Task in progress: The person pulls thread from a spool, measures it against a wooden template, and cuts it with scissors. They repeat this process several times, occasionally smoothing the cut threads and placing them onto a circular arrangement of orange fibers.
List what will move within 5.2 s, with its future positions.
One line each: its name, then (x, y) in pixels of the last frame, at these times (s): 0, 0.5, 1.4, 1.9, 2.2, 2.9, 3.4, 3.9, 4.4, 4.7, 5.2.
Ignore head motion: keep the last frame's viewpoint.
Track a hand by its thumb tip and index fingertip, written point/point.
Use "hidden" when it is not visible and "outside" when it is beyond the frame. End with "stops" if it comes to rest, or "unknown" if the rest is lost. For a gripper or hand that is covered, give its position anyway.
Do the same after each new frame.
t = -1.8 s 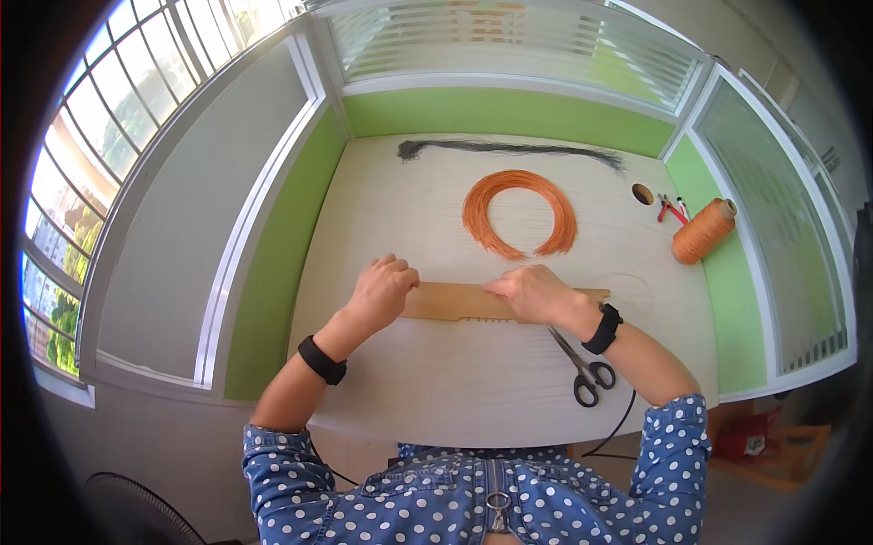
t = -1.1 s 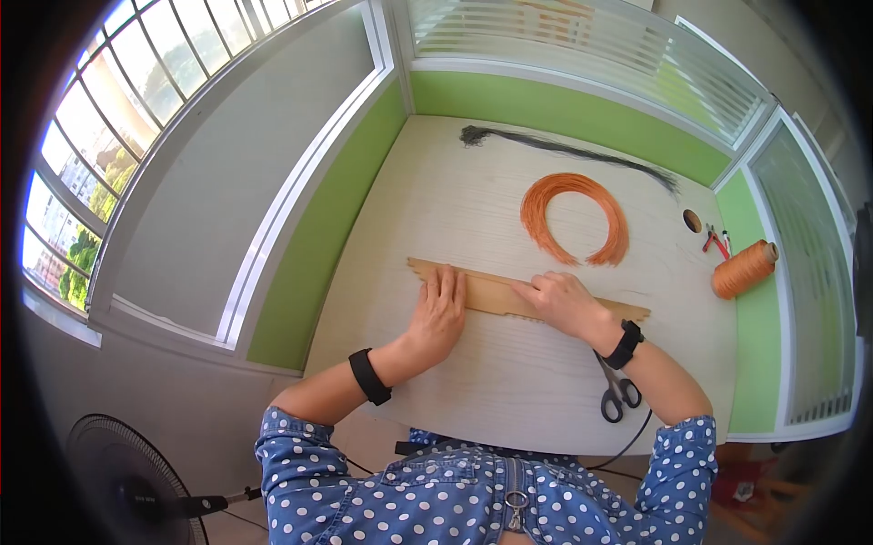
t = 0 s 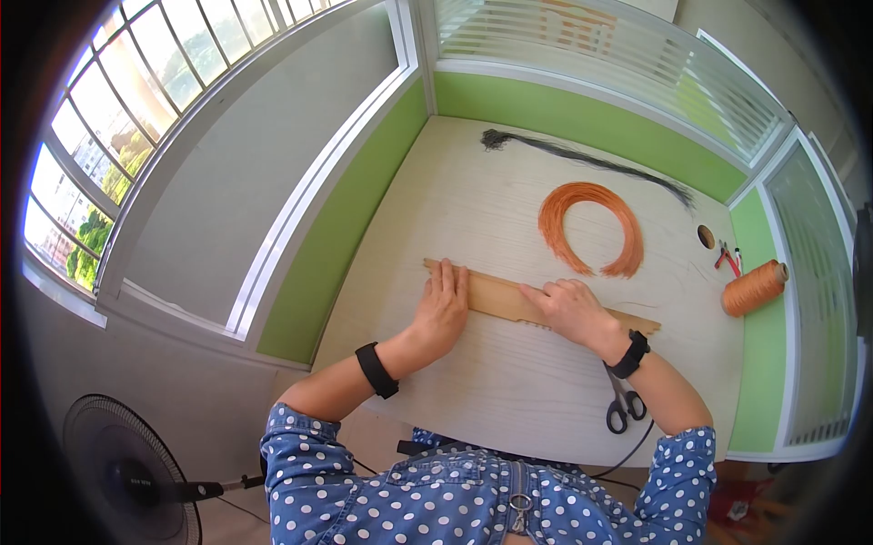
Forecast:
strand of orange thread: (513, 282) (513, 283) (511, 280) (507, 280) (508, 280) (539, 287) (563, 294) stops
right hand: (547, 305)/(527, 286) (548, 303)/(526, 285) (544, 301)/(520, 280) (543, 300)/(517, 279) (544, 301)/(519, 279) (624, 311)/(627, 310) (663, 321)/(664, 321) (668, 324)/(670, 323) stops

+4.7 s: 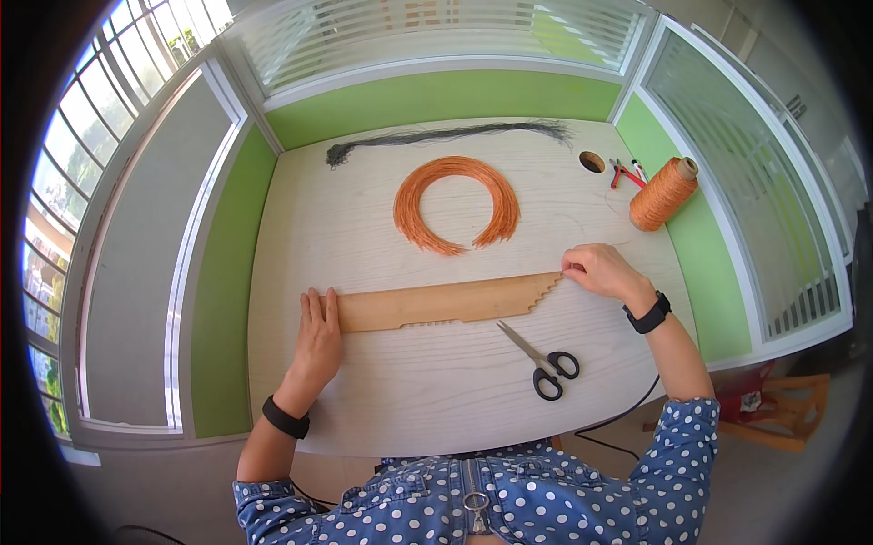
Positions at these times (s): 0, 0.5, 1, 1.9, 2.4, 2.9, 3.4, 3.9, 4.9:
black-handled scissors: (543, 362) (543, 362) (543, 362) (543, 362) (543, 362) (543, 362) (547, 364) (568, 349) (551, 334)
strand of orange thread: (439, 285) (438, 284) (438, 284) (437, 285) (405, 302) (404, 300) (396, 294) (395, 302) (394, 316)

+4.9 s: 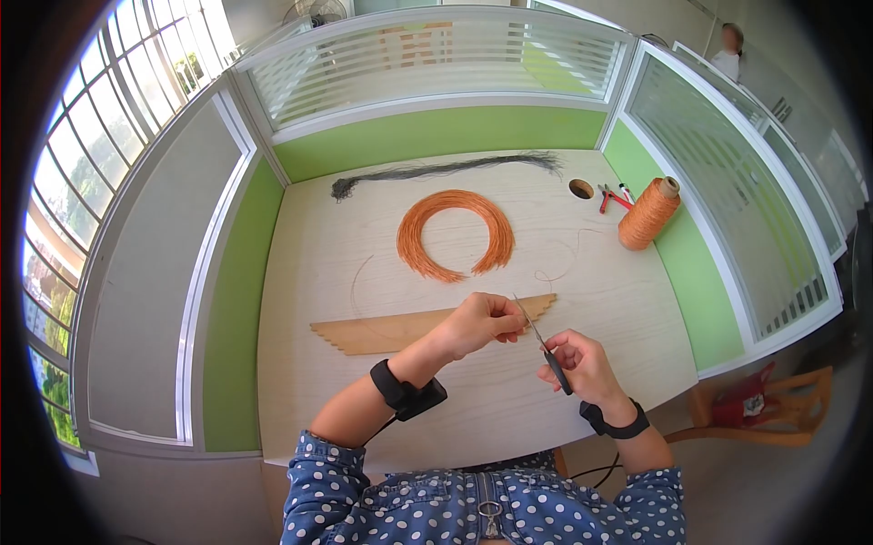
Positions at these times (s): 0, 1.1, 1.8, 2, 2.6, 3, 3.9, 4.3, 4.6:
black-handled scissors: (547, 350) (546, 377) (559, 365) stops
strand of orange thread: (401, 335) (414, 325) (480, 308) (473, 307) (450, 178) (445, 184) (450, 192) (450, 191) hidden
strand of orange thread: (557, 262) (557, 262) (557, 262) (557, 262) (557, 262) (557, 262) (557, 262) (557, 262) (518, 276)
left hand: (525, 321)/(521, 327) (510, 361)/(529, 334) (360, 340)/(360, 340) (339, 334)/(340, 338) (367, 196)/(367, 200) (384, 233)/(381, 236) (394, 244)/(393, 253) (402, 251)/(397, 262) (426, 262)/(424, 258)
right hand: (536, 371)/(546, 354) (527, 363)/(529, 354) (617, 286)/(618, 283) (614, 277)/(616, 274) (534, 176)/(534, 175) (520, 220)/(520, 220) (518, 243)/(521, 243) (511, 261)/(517, 260) (509, 273)/(516, 270)

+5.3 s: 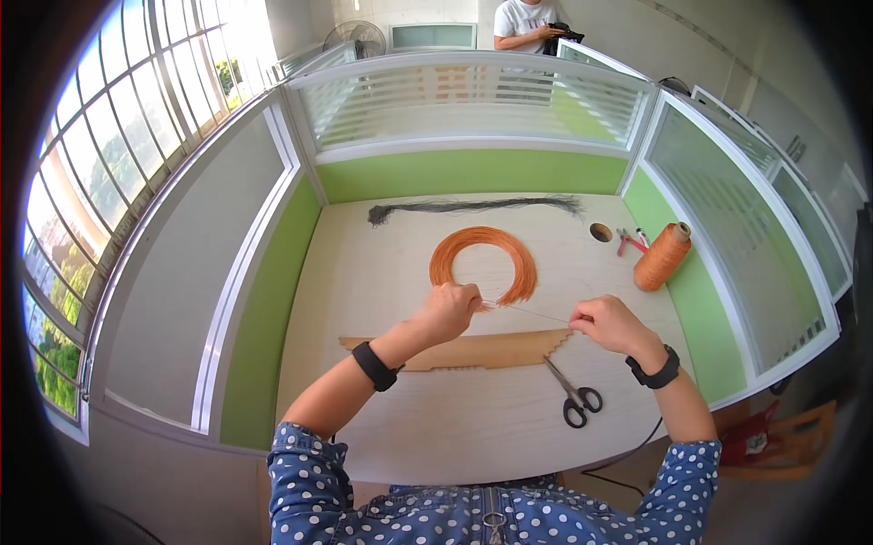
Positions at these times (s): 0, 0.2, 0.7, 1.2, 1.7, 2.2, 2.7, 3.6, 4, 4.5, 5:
strand of orange thread: (525, 311) (529, 312) (541, 311) hidden hidden hidden hidden (498, 335) (473, 345) (438, 347) (436, 340)
left hand: (481, 300)/(475, 305) (453, 300)/(448, 304) (429, 315)/(427, 320) (375, 335)/(369, 339) (325, 348)/(323, 351) (273, 358)/(272, 357) (439, 357)/(434, 357) (358, 336)/(357, 336) (366, 341)/(366, 341) (371, 351)/(374, 348) (382, 380)/(375, 348)
right hand: (576, 324)/(578, 323) (606, 326)/(608, 323) (656, 288)/(655, 283) (677, 221)/(687, 227) (674, 229)/(679, 224) (684, 232)/(684, 222) (504, 328)/(499, 289) (618, 335)/(619, 339) (599, 331)/(602, 317) (517, 336)/(516, 335) (518, 336)/(517, 337)

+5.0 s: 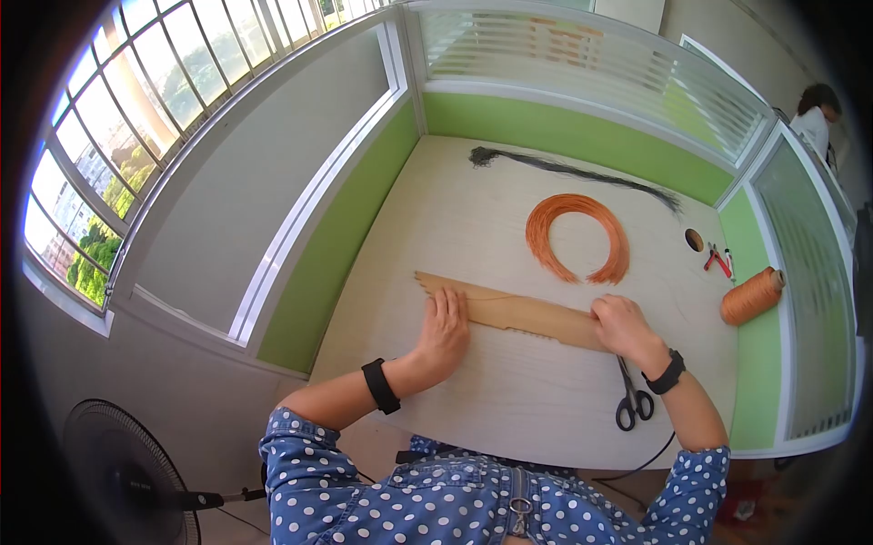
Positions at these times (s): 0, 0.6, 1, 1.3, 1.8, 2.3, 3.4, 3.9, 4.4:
strand of orange thread: (522, 300) (525, 295) (525, 295) (523, 297) (522, 297) (528, 297) (557, 303) stops
left hand: (454, 326)/(456, 292) (444, 313)/(450, 274) (441, 314)/(446, 276) stops
right hand: (601, 318)/(600, 319) (606, 317)/(599, 316) (612, 317)/(603, 316) (613, 318)/(603, 316) (613, 317)/(603, 316) (616, 319)/(610, 317) (653, 327)/(655, 325) stops

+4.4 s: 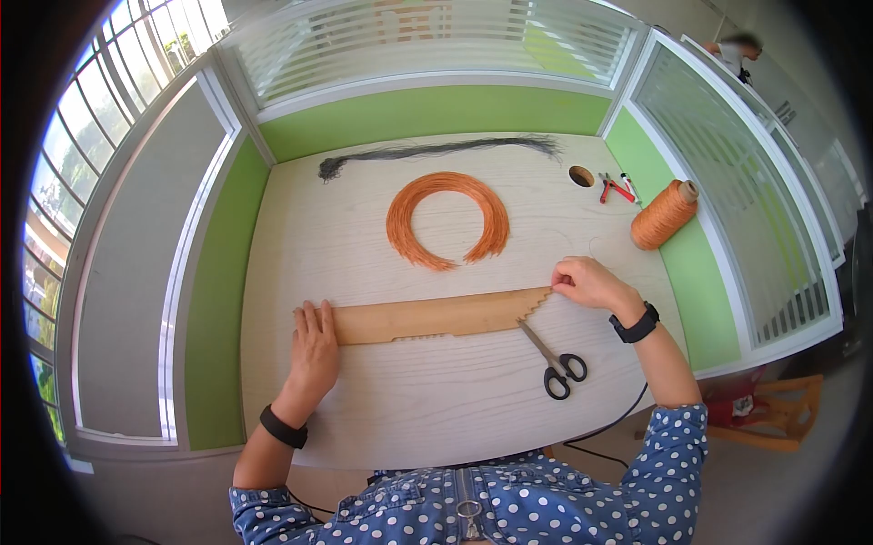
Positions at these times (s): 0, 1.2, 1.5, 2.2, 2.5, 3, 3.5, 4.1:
strand of orange thread: (436, 297) (425, 296) (430, 296) (430, 296) (430, 297) (399, 316) (405, 298) (403, 313)
left hand: (320, 344)/(321, 303) (316, 342)/(313, 303) (314, 345)/(314, 304) (313, 344)/(313, 304) (316, 325)/(320, 283) (501, 320)/(503, 311) (491, 313)/(487, 312) (487, 311)/(480, 310)
right hand: (561, 286)/(562, 284) (552, 285)/(553, 282) (552, 285)/(554, 282) (553, 285)/(554, 283) (552, 287)/(553, 285) (524, 312)/(525, 309) (543, 332)/(545, 318) (565, 384)/(563, 357)

